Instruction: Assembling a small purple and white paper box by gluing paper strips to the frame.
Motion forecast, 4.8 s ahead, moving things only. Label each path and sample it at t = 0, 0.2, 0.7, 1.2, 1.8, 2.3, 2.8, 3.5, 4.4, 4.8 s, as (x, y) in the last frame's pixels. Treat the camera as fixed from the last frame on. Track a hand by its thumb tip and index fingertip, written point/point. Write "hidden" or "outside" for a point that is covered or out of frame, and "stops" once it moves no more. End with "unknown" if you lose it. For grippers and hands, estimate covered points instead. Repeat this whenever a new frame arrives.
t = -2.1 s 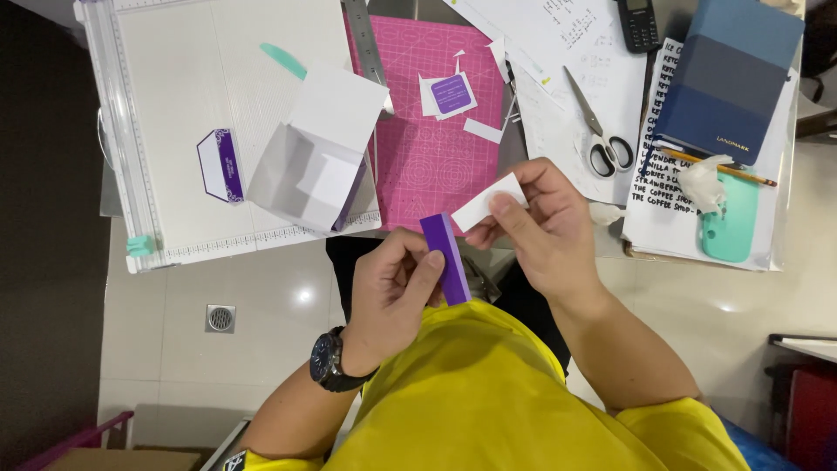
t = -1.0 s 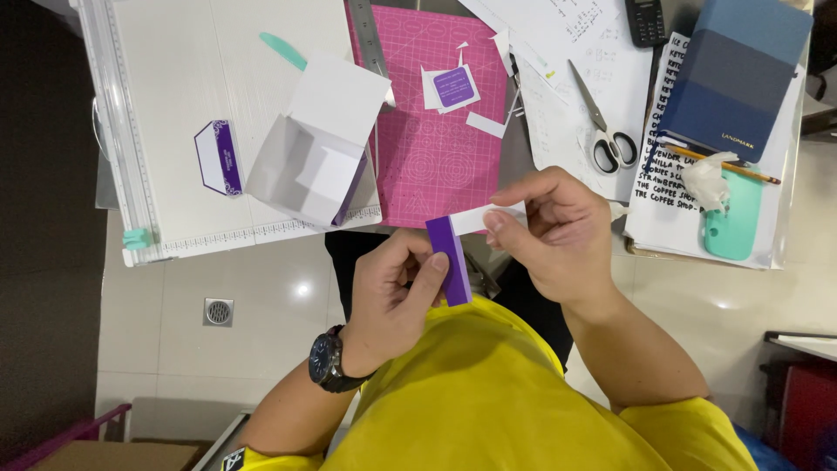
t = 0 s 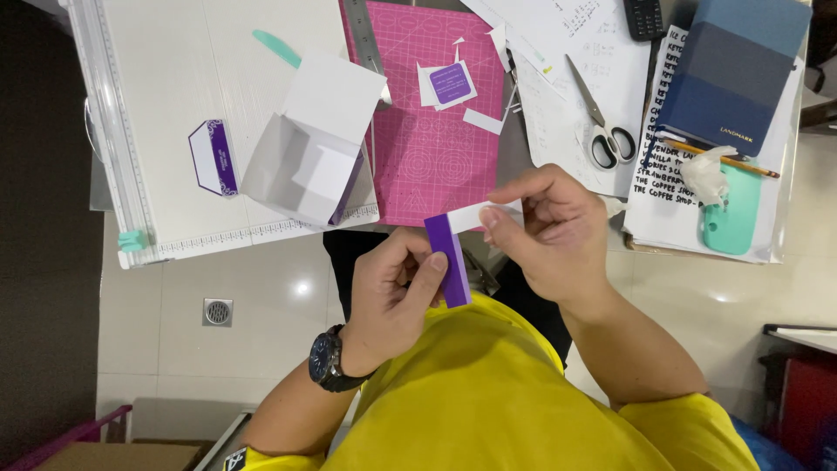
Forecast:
white paper strip: (485, 215) (489, 217) (493, 216) (493, 227) (496, 238) (497, 243) (496, 252) (507, 268) (506, 287) (507, 284)
right hand: (482, 213)/(492, 195) (487, 218)/(498, 200) (491, 216)/(499, 201) (488, 226)/(498, 208) (489, 238)/(500, 221) (492, 241)/(502, 225) (488, 250)/(499, 233) (502, 268)/(511, 254) (499, 287)/(508, 277) (498, 286)/(508, 275)

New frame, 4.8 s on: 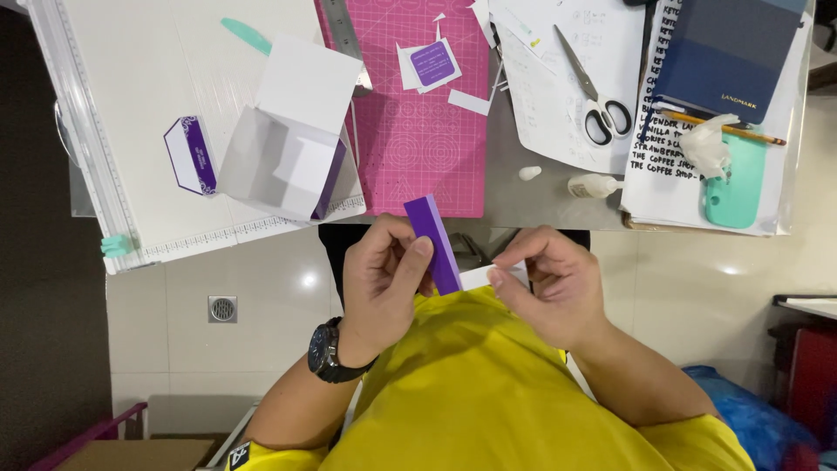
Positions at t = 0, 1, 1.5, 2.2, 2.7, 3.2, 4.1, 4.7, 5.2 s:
purple paper strip: (433, 245) (387, 243) (390, 234) (450, 305) (516, 230) (501, 190) (494, 282) (482, 288) (494, 290)
white paper strip: (493, 275) (469, 116) (473, 122) stops
purple and white paper box: (288, 143) (288, 143) (288, 143) (288, 143) (288, 143) (284, 143) (439, 356) (439, 321) (434, 305)
left hand: (424, 239)/(421, 256) (375, 238)/(375, 248) (377, 231)/(380, 240) (445, 296)/(444, 300) (329, 227)/(282, 203) (316, 213)/(308, 213) (435, 355)/(426, 314) (464, 373)/(426, 278) (460, 372)/(448, 284)
right hand: (487, 276)/(496, 264) (466, 130)/(472, 131) (447, 145)/(451, 135) (450, 287)/(442, 282) (533, 244)/(532, 222) (518, 208)/(517, 197) (497, 296)/(500, 306) (492, 303)/(499, 253) (499, 289)/(511, 236)

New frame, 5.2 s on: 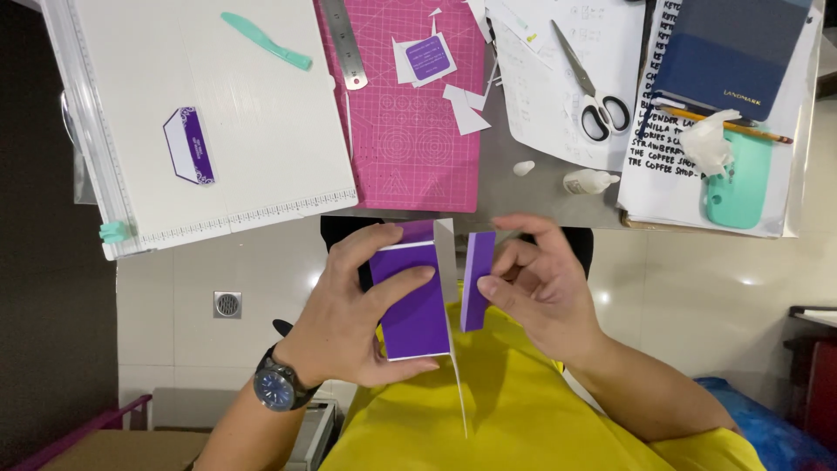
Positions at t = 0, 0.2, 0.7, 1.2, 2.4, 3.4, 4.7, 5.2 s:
purple paper strip: (477, 281) (469, 284) (464, 285) stops
purple and white paper box: (412, 293) (420, 287) (419, 279) (419, 279) (421, 276) stops
left hand: (439, 362)/(427, 272) (444, 354)/(435, 281) (445, 345)/(432, 267) (444, 344)/(434, 270) (446, 342)/(438, 274) (447, 343)/(439, 274) (445, 345)/(441, 283) (448, 345)/(442, 283)
right hand: (482, 281)/(496, 227) (474, 286)/(475, 244) (467, 284)/(472, 235) (462, 284)/(466, 240) (460, 287)/(462, 240) (461, 287)/(462, 239) (461, 291)/(463, 244) (465, 290)/(456, 277)

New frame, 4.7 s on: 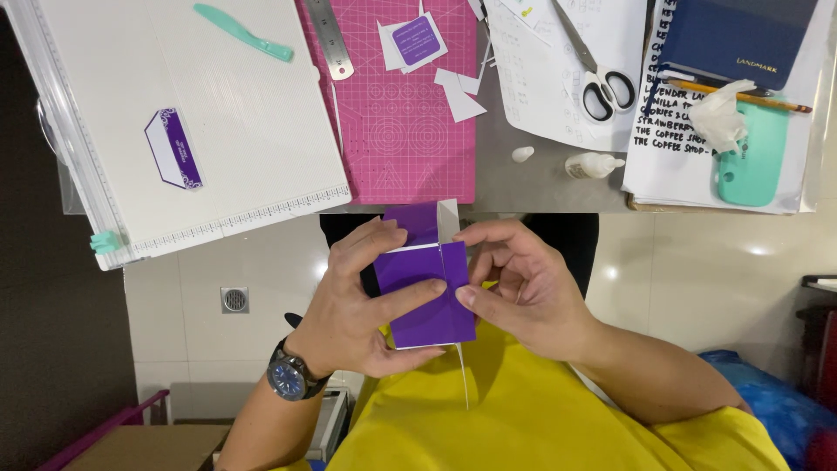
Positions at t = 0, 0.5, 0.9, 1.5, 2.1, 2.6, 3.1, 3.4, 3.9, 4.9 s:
right hand: (460, 291)/(459, 242) (464, 291)/(453, 277) (465, 292)/(455, 279) (465, 293)/(453, 278) (464, 293)/(452, 278) (463, 295)/(450, 280) (464, 298)/(451, 282) (464, 299)/(451, 283) (464, 301)/(453, 287) (469, 302)/(461, 292)

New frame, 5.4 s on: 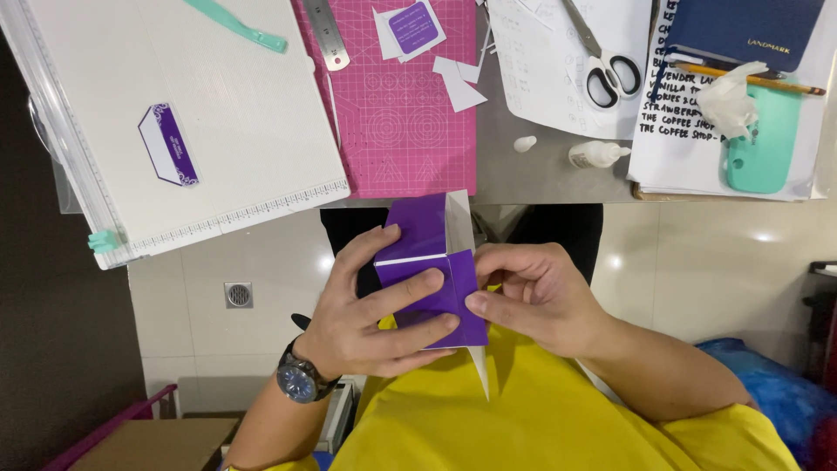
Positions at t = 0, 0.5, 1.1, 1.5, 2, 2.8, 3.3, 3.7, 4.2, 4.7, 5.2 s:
purple paper strip: (468, 298) (469, 301) (469, 305) (468, 306) (468, 306) (468, 306) (470, 305) (470, 310) (470, 313) stops
purple and white paper box: (428, 277) (428, 280) (428, 285) (428, 286) (427, 286) (427, 286) (427, 285) (428, 289) (427, 292) stops
left hand: (450, 348)/(446, 319) (449, 351)/(449, 320) (455, 360)/(451, 321) (456, 359)/(451, 324) (454, 355)/(450, 330) (458, 356)/(452, 330) (455, 356)/(452, 330) (456, 361)/(452, 335) (456, 364)/(453, 338) (458, 368)/(452, 343) (458, 371)/(452, 345)
right hand: (471, 301)/(465, 292) (475, 303)/(464, 290) (472, 309)/(464, 293) (473, 309)/(465, 298) (473, 309)/(462, 294) (474, 308)/(465, 297) (474, 308)/(460, 291) (475, 313)/(456, 277) (476, 316)/(457, 278) stops

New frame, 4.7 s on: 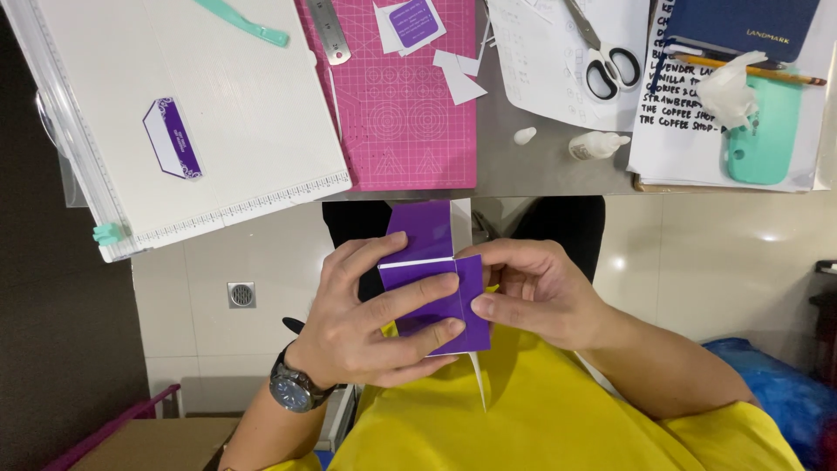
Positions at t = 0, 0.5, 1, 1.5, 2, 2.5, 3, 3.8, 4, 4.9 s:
purple paper strip: (473, 302) (473, 304) (473, 302) (474, 300) (476, 300) (476, 299) (474, 297) (473, 298) (473, 297) (476, 274)
purple and white paper box: (429, 281) (428, 282) (427, 280) (429, 279) (430, 279) (430, 277) (429, 276) (425, 278) (425, 277) (423, 264)
left hand: (460, 354)/(453, 327) (459, 356)/(453, 329) (463, 349)/(457, 345) (463, 347)/(463, 347) (465, 347)/(465, 347) (465, 346)/(464, 346) (461, 349)/(459, 303) (459, 347)/(460, 306) (462, 348)/(460, 305) (465, 327)/(466, 289)
right hand: (478, 306)/(459, 266) (478, 306)/(456, 268) (478, 305)/(456, 268) (481, 302)/(456, 268) (481, 300)/(460, 268) (483, 300)/(463, 274) (481, 301)/(476, 297) (481, 299)/(483, 303) (480, 298)/(478, 299) (466, 309)/(452, 234)

